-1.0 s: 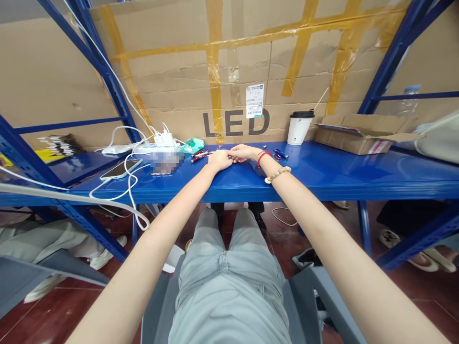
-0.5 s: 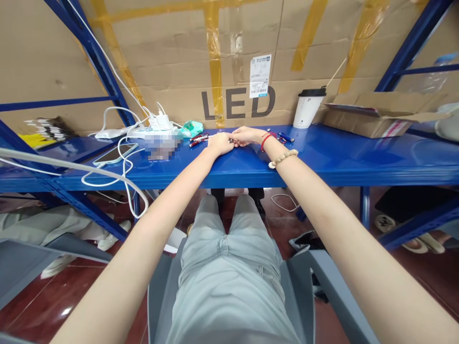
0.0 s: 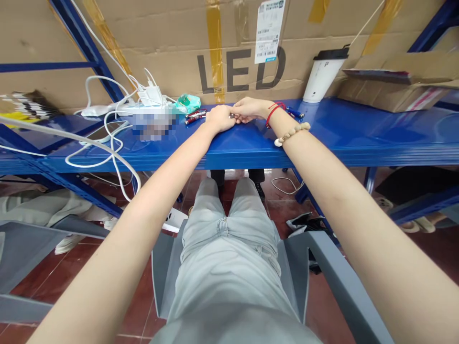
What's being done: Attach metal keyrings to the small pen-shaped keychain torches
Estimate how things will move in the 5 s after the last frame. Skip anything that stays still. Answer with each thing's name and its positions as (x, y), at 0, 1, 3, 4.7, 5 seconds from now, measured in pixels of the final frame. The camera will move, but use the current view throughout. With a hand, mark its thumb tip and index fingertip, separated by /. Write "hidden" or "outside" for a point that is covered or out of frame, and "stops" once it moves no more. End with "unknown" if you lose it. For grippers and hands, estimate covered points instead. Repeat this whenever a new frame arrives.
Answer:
small pen-shaped keychain torch: (233, 116) (227, 108) (228, 110) (223, 107) (224, 109)
left hand: (237, 119)/(232, 114) (233, 108)/(229, 115) (237, 114)/(232, 119) (228, 112)/(230, 109) (226, 112)/(230, 108)
right hand: (223, 106)/(233, 117) (222, 97)/(229, 110) (224, 103)/(228, 111) (220, 106)/(223, 108) (221, 108)/(224, 106)

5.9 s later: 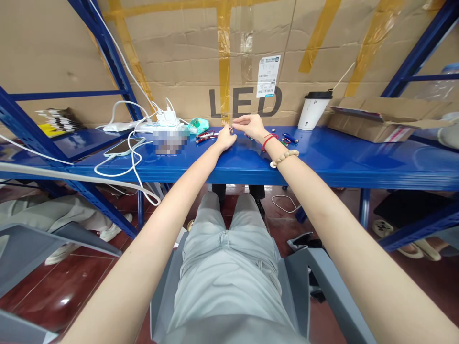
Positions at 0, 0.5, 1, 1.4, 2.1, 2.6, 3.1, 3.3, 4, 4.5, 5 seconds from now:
small pen-shaped keychain torch: (231, 131) (231, 130) (230, 130) (230, 129) (232, 130) (234, 132) (240, 134) (238, 134) (235, 130) stops
left hand: (233, 136)/(235, 131) (235, 133)/(231, 124) (236, 132)/(232, 125) (236, 133)/(233, 127) (236, 134)/(235, 127) (238, 135)/(238, 127) (238, 138)/(239, 135) (238, 139)/(240, 133) (239, 132)/(239, 131) stops

